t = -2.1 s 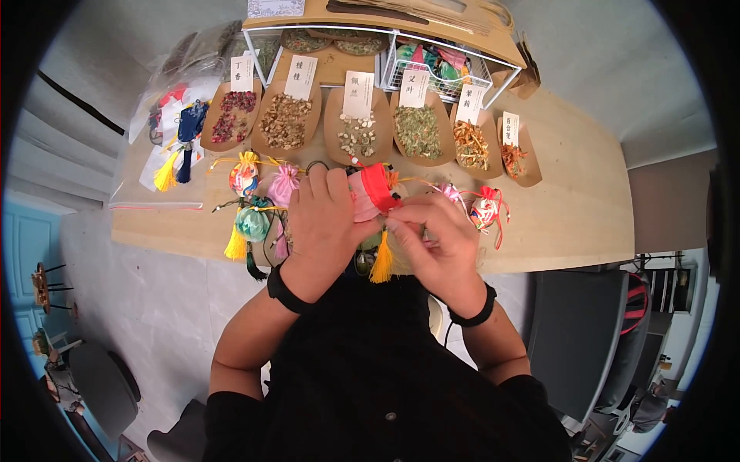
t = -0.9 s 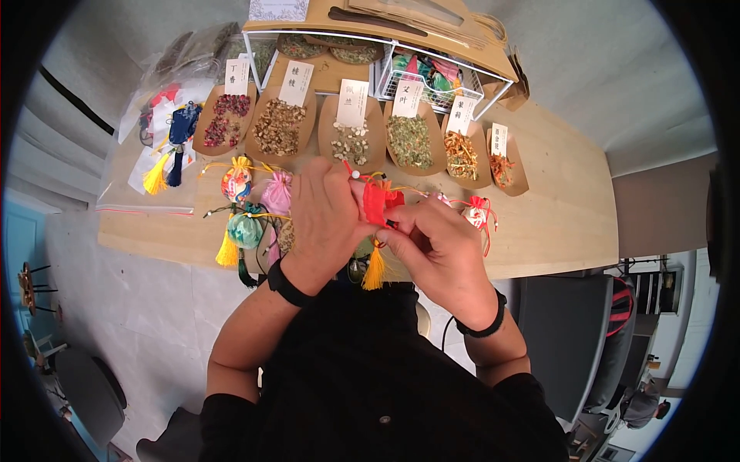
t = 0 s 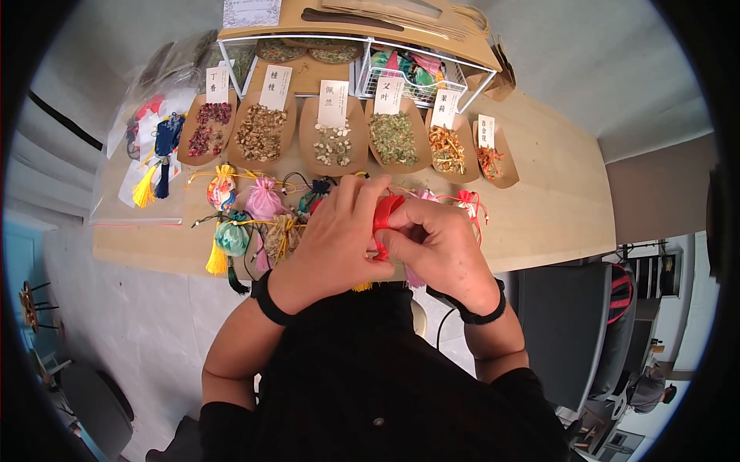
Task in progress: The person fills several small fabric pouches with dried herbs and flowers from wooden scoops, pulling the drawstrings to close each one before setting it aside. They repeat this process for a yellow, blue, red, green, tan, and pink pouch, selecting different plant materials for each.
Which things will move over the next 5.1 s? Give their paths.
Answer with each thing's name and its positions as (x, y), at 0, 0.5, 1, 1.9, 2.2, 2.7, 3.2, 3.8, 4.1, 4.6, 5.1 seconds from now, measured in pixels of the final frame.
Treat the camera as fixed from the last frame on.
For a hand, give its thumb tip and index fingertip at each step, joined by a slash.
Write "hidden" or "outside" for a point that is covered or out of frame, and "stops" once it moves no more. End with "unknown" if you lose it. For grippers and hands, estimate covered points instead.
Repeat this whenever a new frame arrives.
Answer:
pink drawstring pouch with red top and tassel: (383, 219) (390, 217) (402, 203) (377, 169) (369, 166) (373, 163) (378, 147) (383, 133) (398, 130) (399, 135) (394, 126)
left hand: (385, 256)/(387, 181) (392, 248)/(375, 202) (400, 234)/(390, 184) (369, 193)/(357, 158) (364, 193)/(349, 159) (363, 187)/(353, 155) (370, 172)/(358, 138) (372, 155)/(363, 120) (386, 151)/(378, 112) (391, 154)/(382, 116) (388, 147)/(374, 106)
right hand: (389, 238)/(391, 233) (407, 227)/(410, 218) (423, 207)/(426, 210) (412, 136)/(410, 114) (388, 144)/(380, 120) (397, 150)/(390, 129) (397, 148)/(388, 128) (408, 126)/(407, 112) (414, 124)/(410, 113) (419, 128)/(398, 110) (419, 151)/(411, 125)

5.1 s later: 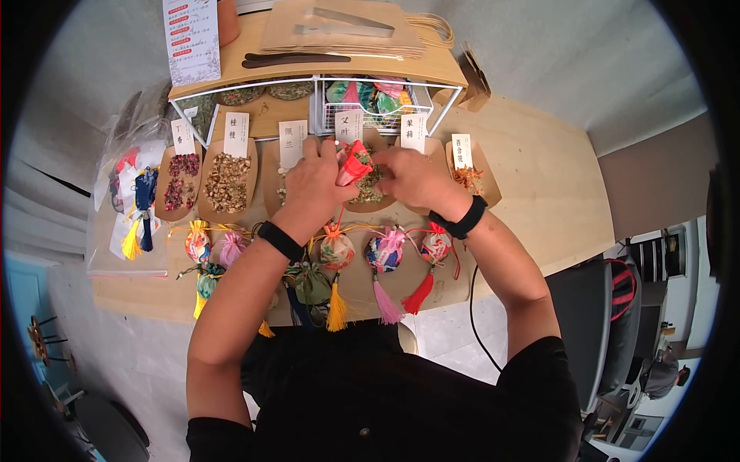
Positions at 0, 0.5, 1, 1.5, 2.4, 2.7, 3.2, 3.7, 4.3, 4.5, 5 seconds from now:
pink drawstring pouch with red top and tassel: (353, 165) (344, 170) (347, 178) (361, 173) (351, 161) (347, 161) (335, 169) (350, 173) (367, 173) (366, 171) (359, 160)
left hand: (348, 188)/(330, 146) (341, 192)/(322, 157) (340, 199)/(324, 165) (362, 194)/(340, 158) (348, 184)/(332, 150) (344, 181)/(326, 148) (331, 190)/(314, 155) (346, 195)/(332, 155) (364, 198)/(346, 156) (366, 195)/(346, 155) (371, 186)/(342, 154)
right hand: (383, 187)/(373, 160) (367, 190)/(362, 175) (370, 169)/(366, 159) (368, 164)/(359, 147) (356, 195)/(361, 162) (347, 195)/(354, 163) (349, 187)/(347, 171) (368, 167)/(368, 157) (376, 165)/(363, 160) (382, 164)/(366, 157) (387, 155)/(385, 138)

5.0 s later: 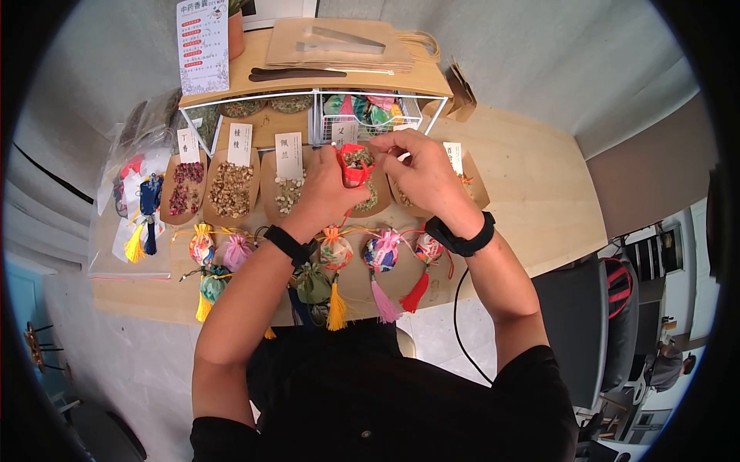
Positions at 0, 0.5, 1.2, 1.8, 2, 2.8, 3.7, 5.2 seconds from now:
pink drawstring pouch with red top and tassel: (355, 166) (364, 172) (363, 164) (360, 157) (362, 164) (352, 162) (378, 185) (346, 287)
left hand: (366, 189)/(340, 161) (370, 199)/(342, 161) (366, 187)/(343, 151) (371, 177)/(342, 151) (366, 178)/(343, 154) (371, 190)/(336, 160) (337, 173)/(331, 196) (308, 272)/(296, 274)
right hand: (381, 158)/(379, 143) (377, 171)/(381, 168) (381, 169)/(380, 162) (362, 181)/(366, 160) (362, 188)/(366, 164) (386, 172)/(382, 159) (426, 180)/(420, 185) (394, 270)/(395, 267)

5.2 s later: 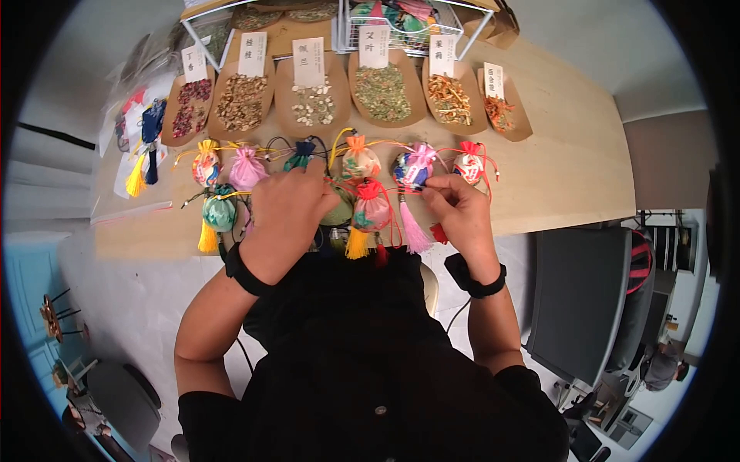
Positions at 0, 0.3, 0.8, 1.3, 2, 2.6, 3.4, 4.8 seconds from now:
navy blue patterned drawstring pouch: (153, 119) (153, 119) (153, 119) (153, 119) (156, 115) (160, 162) (391, 286) (456, 191)
left hand: (326, 186)/(312, 188) (342, 189)/(328, 190) (344, 187)/(324, 191) (202, 164)/(195, 157) (164, 122)/(154, 128) (172, 207)/(160, 208) (380, 323)/(384, 301) (439, 203)/(458, 158)
right hand: (429, 191)/(429, 187) (438, 193)/(436, 191) (437, 184)/(436, 183) (436, 202)/(428, 200) (441, 217)/(439, 220) (302, 220)/(302, 192) (397, 305)/(398, 296) (453, 221)/(466, 212)

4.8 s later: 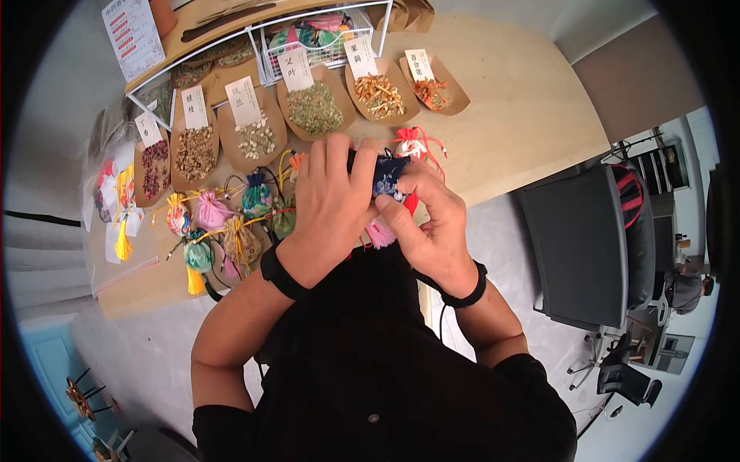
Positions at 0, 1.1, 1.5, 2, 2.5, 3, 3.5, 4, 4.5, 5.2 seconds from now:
navy blue patterned drawstring pouch: (383, 177) (351, 97) (348, 90) (353, 89) (365, 85) (373, 92) (380, 91) (349, 69) (343, 72) (355, 86)
left hand: (375, 193)/(373, 146) (344, 120)/(339, 83) (343, 113)/(334, 81) (348, 109)/(336, 80) (359, 105)/(347, 77) (371, 113)/(360, 80) (375, 110)/(365, 79) (352, 87)/(342, 62) (349, 91)/(331, 67) (354, 107)/(338, 79)
right hand: (384, 205)/(394, 192) (407, 99)/(408, 77) (381, 107)/(381, 77) (384, 94)/(383, 83) (389, 78)/(386, 69) (389, 82)/(381, 71) (398, 79)/(391, 75) (390, 98)/(382, 77) (363, 97)/(367, 81) (385, 79)/(382, 71)

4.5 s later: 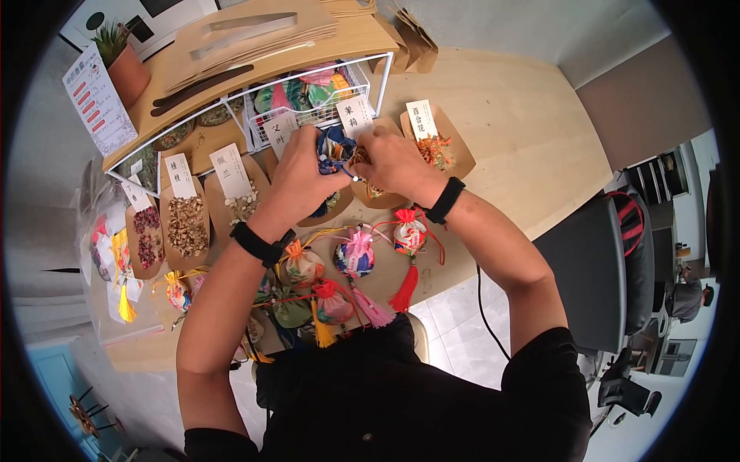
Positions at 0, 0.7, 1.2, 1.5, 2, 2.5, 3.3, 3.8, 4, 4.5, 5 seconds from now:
navy blue patterned drawstring pouch: (335, 151) (350, 161) (375, 167) (379, 168) (383, 163) (344, 138) (355, 167) (387, 155) (390, 153) (389, 155) (387, 146)
left hand: (343, 174)/(322, 142) (349, 185)/(331, 151) (373, 187)/(358, 153) (379, 191)/(362, 152) (388, 187)/(366, 147) (356, 159)/(330, 137) (356, 193)/(336, 157) (396, 184)/(361, 148) (405, 180)/(365, 145) (408, 177)/(369, 145) (406, 165)/(367, 137)
right hand: (359, 168)/(363, 147) (383, 151)/(380, 139) (393, 165)/(382, 154) (397, 171)/(382, 150) (402, 162)/(393, 145) (387, 182)/(394, 157) (382, 167)/(383, 156) (397, 133)/(401, 123) (397, 141)/(403, 128) (408, 158)/(401, 147) (412, 173)/(406, 150)

